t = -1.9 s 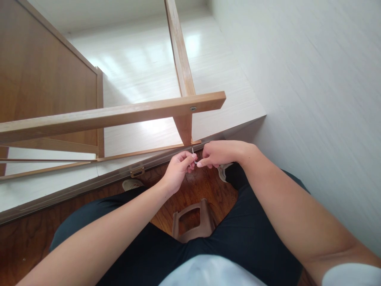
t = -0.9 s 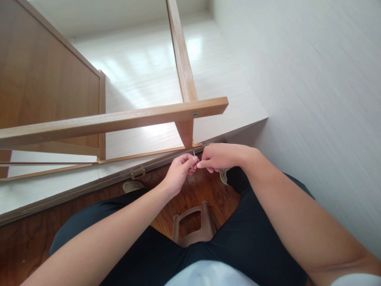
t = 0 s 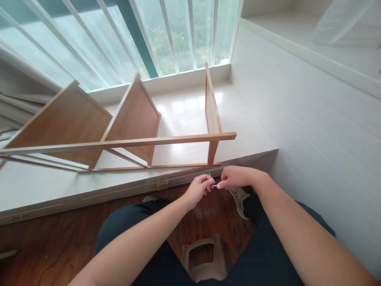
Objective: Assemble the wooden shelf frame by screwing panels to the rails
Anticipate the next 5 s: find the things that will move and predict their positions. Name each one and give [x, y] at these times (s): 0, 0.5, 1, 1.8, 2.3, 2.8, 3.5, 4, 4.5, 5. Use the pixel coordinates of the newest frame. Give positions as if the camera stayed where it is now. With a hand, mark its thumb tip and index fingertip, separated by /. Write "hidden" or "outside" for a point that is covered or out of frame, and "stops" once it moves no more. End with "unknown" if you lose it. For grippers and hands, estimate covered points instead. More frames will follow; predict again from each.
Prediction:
silver screw: [210, 176] [121, 236] [132, 234] [213, 186] [217, 171] [214, 168] stops
small metal hex key: [215, 187] [130, 250] [142, 249] [215, 194] [217, 179] [213, 177] stops
left hand: [215, 180]/[213, 185] [127, 242]/[133, 243] [135, 244]/[144, 240] [218, 192]/[216, 194] [220, 175]/[219, 179] [218, 171]/[216, 176] stops
right hand: [218, 188]/[229, 189] [258, 220]/[271, 214] unknown

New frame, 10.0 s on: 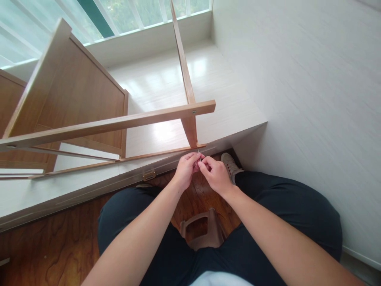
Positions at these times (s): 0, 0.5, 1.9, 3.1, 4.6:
right hand: [199, 163]/[202, 169] [201, 160]/[201, 169] [201, 159]/[200, 167] [197, 164]/[201, 168] [197, 163]/[200, 162]

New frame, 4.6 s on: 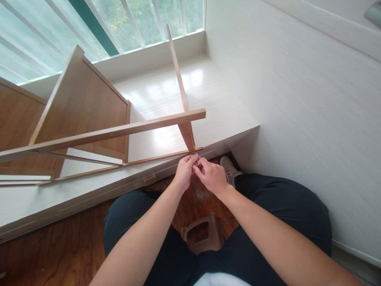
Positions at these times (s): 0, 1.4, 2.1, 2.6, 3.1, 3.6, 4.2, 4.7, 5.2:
right hand: [195, 167]/[198, 165] [200, 163]/[200, 171] [199, 166]/[199, 172] [196, 167]/[199, 170] [198, 165]/[199, 169] [200, 162]/[200, 170] [198, 166]/[201, 174] [196, 166]/[201, 173] [197, 165]/[199, 171]

